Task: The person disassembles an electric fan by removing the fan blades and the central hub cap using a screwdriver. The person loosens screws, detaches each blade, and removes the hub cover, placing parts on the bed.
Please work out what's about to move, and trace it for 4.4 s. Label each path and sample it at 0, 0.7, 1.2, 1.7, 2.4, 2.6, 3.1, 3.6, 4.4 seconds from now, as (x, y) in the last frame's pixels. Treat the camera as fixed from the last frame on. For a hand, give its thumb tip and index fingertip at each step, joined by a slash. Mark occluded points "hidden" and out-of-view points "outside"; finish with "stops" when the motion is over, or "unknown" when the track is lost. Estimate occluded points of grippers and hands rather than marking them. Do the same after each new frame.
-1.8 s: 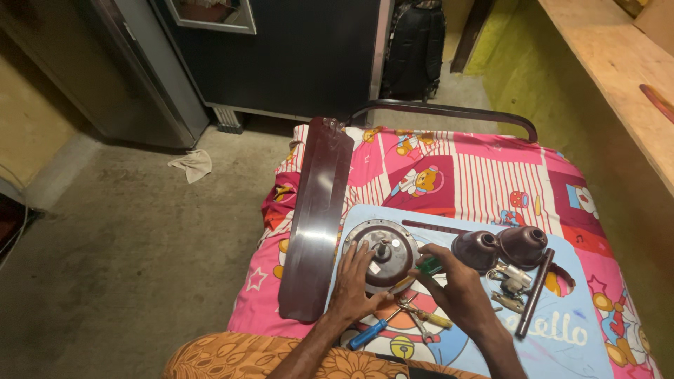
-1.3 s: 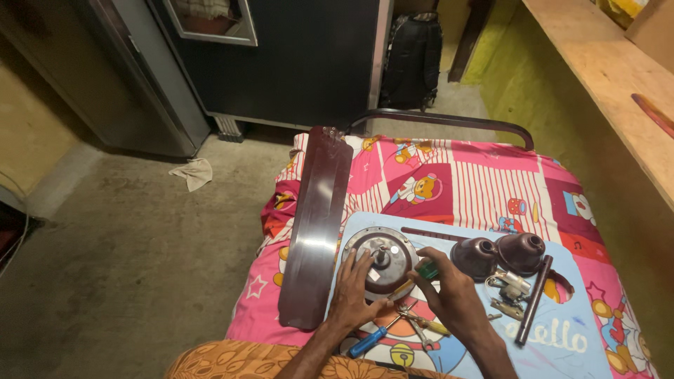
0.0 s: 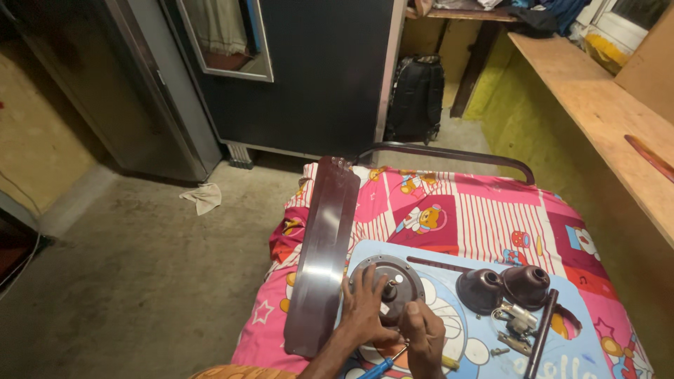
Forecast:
right hand: (415, 308)/(410, 326) (424, 290)/(422, 315) (436, 297)/(433, 320) (416, 303)/(409, 319) (420, 296)/(413, 318) (417, 295)/(414, 320) (416, 290)/(409, 299) (422, 297)/(410, 307) (428, 291)/(418, 301)

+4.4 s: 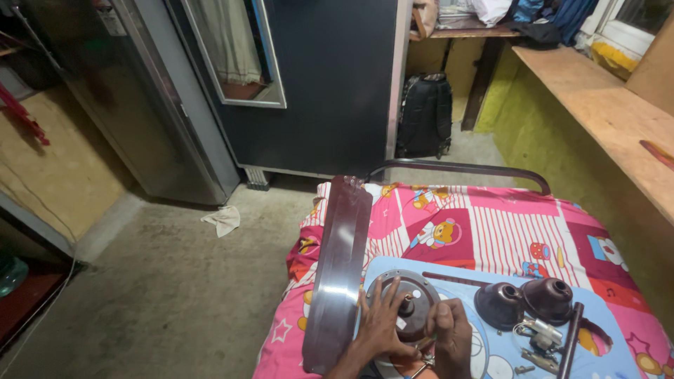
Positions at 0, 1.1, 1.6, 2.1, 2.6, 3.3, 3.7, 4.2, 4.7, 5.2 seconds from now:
green-handled screwdriver: hidden hidden (422, 329) (428, 332) (428, 345) (436, 344) (437, 340) (509, 327) (504, 319) (491, 322)
left hand: (415, 353)/(404, 291) (413, 350)/(403, 290) (414, 348)/(402, 288) (422, 350)/(403, 286) (420, 355)/(405, 289) (410, 356)/(396, 294) (407, 355)/(407, 346) (401, 352)/(398, 348) (402, 351)/(396, 342) (399, 337)/(386, 340)
right hand: (444, 308)/(434, 319) (408, 325)/(413, 299) (409, 333)/(426, 309) (424, 335)/(429, 318) (420, 352)/(430, 327) (434, 348)/(441, 325) (433, 351)/(446, 315) (528, 321)/(559, 310) (538, 331)/(539, 329) (500, 340)/(487, 322)

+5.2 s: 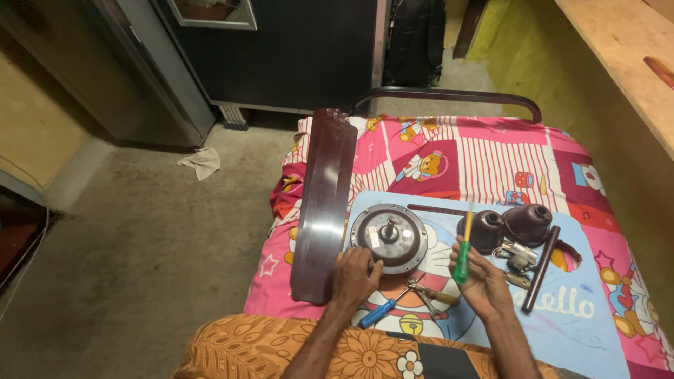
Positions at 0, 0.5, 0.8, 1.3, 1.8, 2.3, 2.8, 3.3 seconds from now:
green-handled screwdriver: (465, 244) (436, 242) (427, 243) (419, 255) (420, 256) (418, 258) stops
left hand: (382, 262)/(369, 266) (366, 264)/(366, 262) (360, 259)/(359, 254) (356, 242)/(348, 241) (355, 244)/(349, 244) (352, 245)/(351, 238) (349, 241)/(349, 236) (354, 243)/(349, 238)
right hand: (473, 258)/(462, 245) (422, 248)/(431, 240) (420, 251)/(426, 247) (416, 267)/(411, 257) (411, 265)/(417, 263) (415, 267)/(417, 253) (404, 273)/(414, 255) (408, 265)/(411, 246)

